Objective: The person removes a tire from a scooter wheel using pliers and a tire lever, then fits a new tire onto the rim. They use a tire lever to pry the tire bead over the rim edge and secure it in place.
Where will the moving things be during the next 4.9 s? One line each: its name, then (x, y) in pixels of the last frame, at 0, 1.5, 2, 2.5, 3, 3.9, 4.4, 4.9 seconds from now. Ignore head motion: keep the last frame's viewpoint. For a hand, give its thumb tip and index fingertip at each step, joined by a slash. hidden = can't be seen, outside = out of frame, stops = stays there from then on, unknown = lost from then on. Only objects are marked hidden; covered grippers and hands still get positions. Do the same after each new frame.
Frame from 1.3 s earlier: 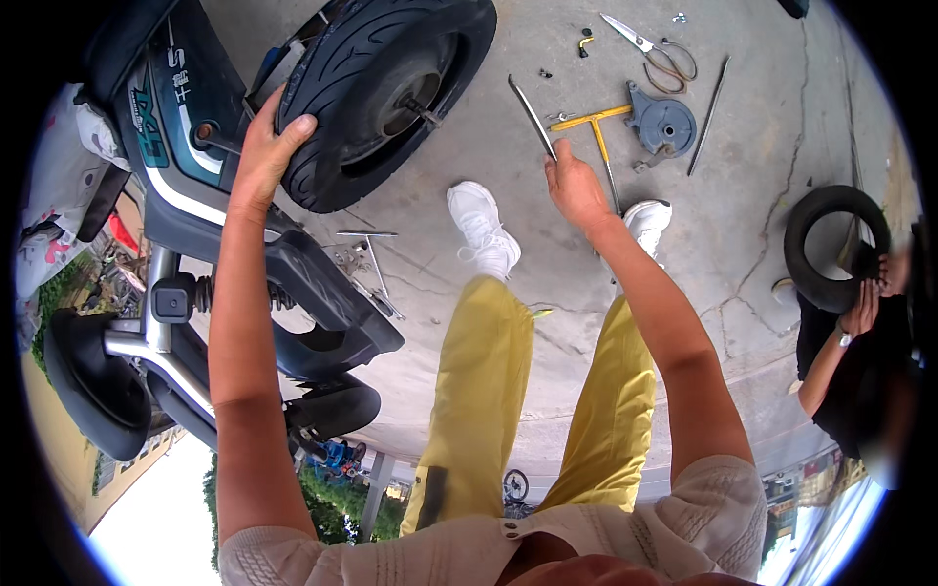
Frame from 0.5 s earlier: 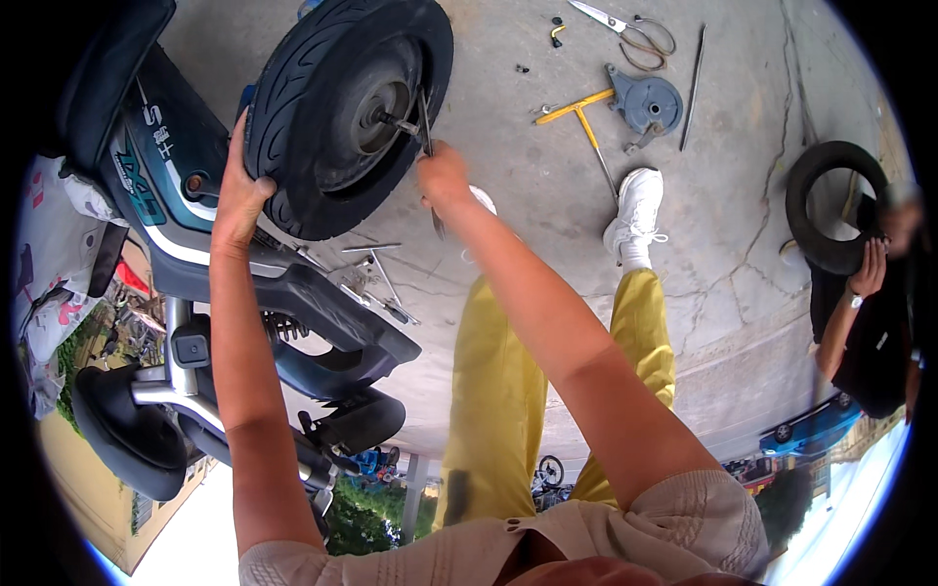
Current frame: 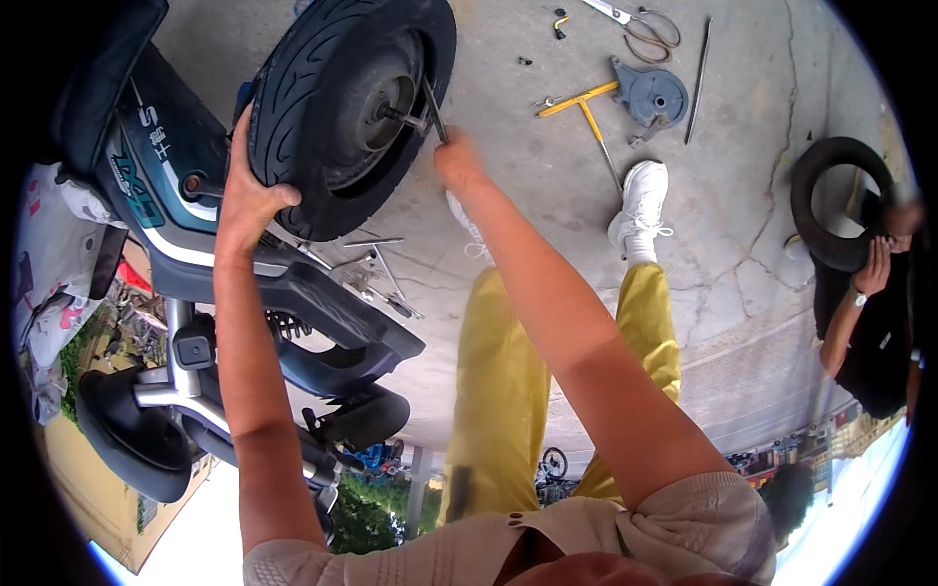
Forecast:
scooter wheel with black tire: (355, 111) (371, 113) (387, 112) (413, 95) (411, 92) (382, 114) (390, 113) (380, 137)
flat metal tire lever: (444, 139) (516, 109) (525, 110) (542, 116) (529, 108) (516, 111) stops
long steel tire lever: (699, 81) (699, 81) (699, 81) (699, 81) (699, 81) (728, 114) (510, 169) (471, 142)
left hand: (305, 180)/(257, 107) (296, 149)/(259, 108) (335, 156)/(278, 106) (441, 179)/(352, 115) (422, 189)/(343, 124) (319, 168)/(265, 129) (369, 193)/(297, 163) (364, 177)/(293, 152)
right hand: (442, 143)/(441, 141) (523, 123)/(539, 119) (525, 122)/(541, 113) (531, 114)/(540, 110) (546, 112)/(553, 107) (717, 139)/(716, 142) (547, 178)/(567, 171) (499, 130)/(523, 115)

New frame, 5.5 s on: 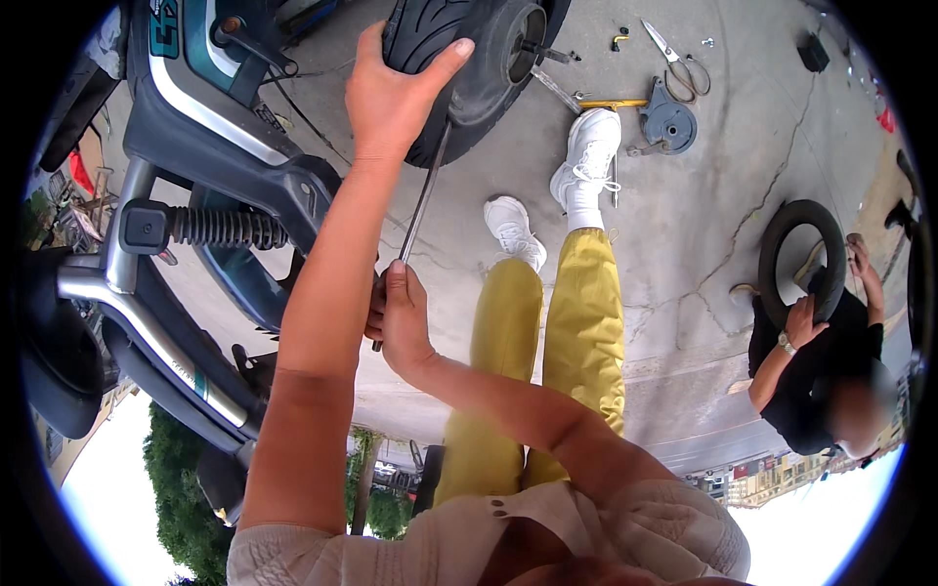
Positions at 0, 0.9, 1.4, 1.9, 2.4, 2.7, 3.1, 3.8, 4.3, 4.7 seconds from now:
scooter wheel with black tire: (476, 53) (477, 46) (468, 49) (460, 60) (473, 43) (480, 35) (472, 41) (469, 50) (449, 20) (452, 34)
long steel tire lever: (413, 231) (452, 233) (522, 144) (515, 79) (519, 105) (591, 119) (544, 72) (521, 72) (516, 65) (520, 80)
left hand: (462, 52)/(385, 23) (462, 134)/(412, 105) (443, 136)/(402, 114) (437, 147)/(394, 124) (453, 136)/(413, 121) (450, 134)/(415, 115) (443, 138)/(407, 122) (440, 143)/(402, 129) (442, 105)/(368, 58) (422, 85)/(370, 21)
right hand: (406, 262)/(398, 293) (491, 257)/(481, 277) (551, 179)/(548, 211) (535, 94)/(556, 124) (566, 148)/(581, 198) (630, 161)/(641, 207) (562, 88)/(577, 122) (545, 87)/(576, 122) (545, 84)/(577, 119) (545, 105)/(560, 128)

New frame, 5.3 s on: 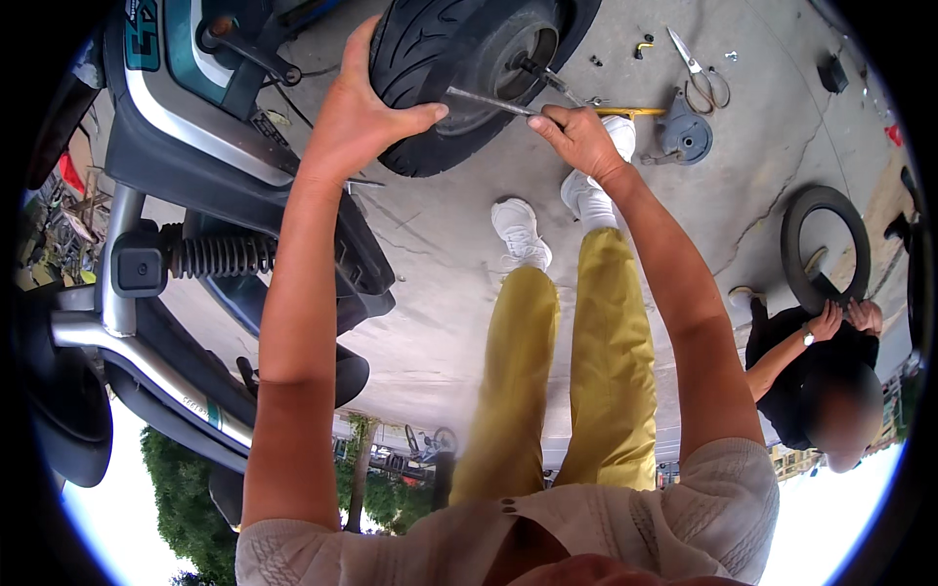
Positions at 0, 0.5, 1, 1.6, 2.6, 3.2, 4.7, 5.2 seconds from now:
scooter wheel with black tire: (481, 70) (480, 75) (471, 73) (483, 72) (496, 40) (480, 31) stops
long steel tire lever: (525, 113) (522, 199) (518, 150) (420, 244) (482, 206) (489, 181) (532, 222) (534, 82)
left hand: (437, 107)/(380, 20) (437, 102)/(389, 16) (428, 90)/outside (436, 84)/(394, 3) (457, 134)/(399, 110) (450, 109)/(407, 94) (417, 66)/(381, 20) (413, 67)/(365, 19)
right hand: (527, 122)/(548, 130) (531, 220)/(512, 214) (533, 173)/(521, 149) (411, 251)/(395, 244) (505, 227)/(483, 251) (514, 216)/(487, 245) (531, 261)/(520, 282) (538, 94)/(541, 133)

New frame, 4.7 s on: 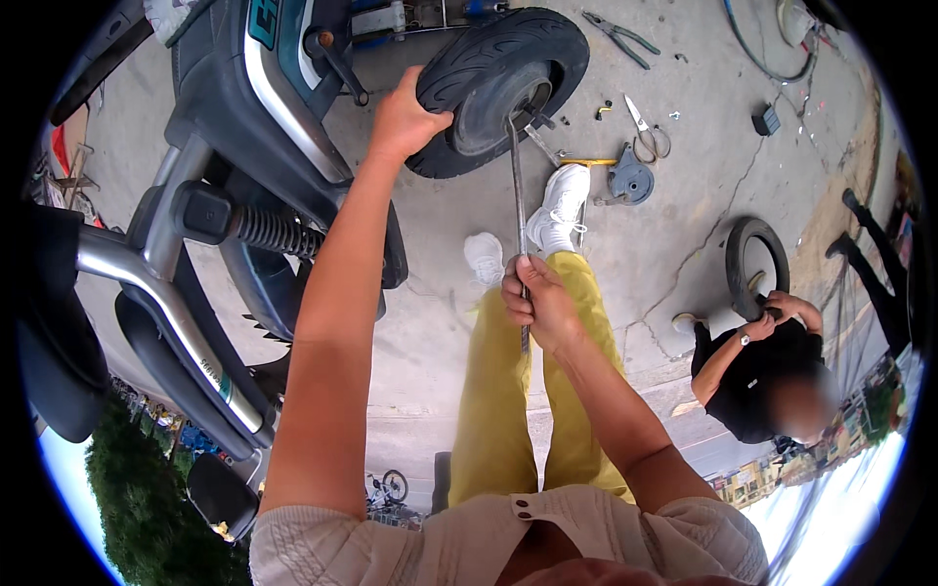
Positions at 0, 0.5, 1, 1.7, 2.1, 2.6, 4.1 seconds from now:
scooter wheel with black tire: (498, 92) (498, 95) (504, 87) (511, 77) (483, 92) stops
long steel tire lever: (522, 231) (522, 134) (577, 139) (578, 2) (574, 60) (563, 49) (539, 136)
left hand: (448, 111)/(425, 69) (445, 111)/(413, 65) (458, 104)/(426, 64) (486, 92)/(449, 62) (466, 99)/(431, 43) (472, 101)/(443, 67) (456, 104)/(422, 66)
right hand: (520, 260)/(510, 276) (525, 144)/(523, 174) (587, 154)/(572, 157) outside (618, 64)/(614, 56) (590, 55)/(609, 54) (545, 145)/(547, 174)

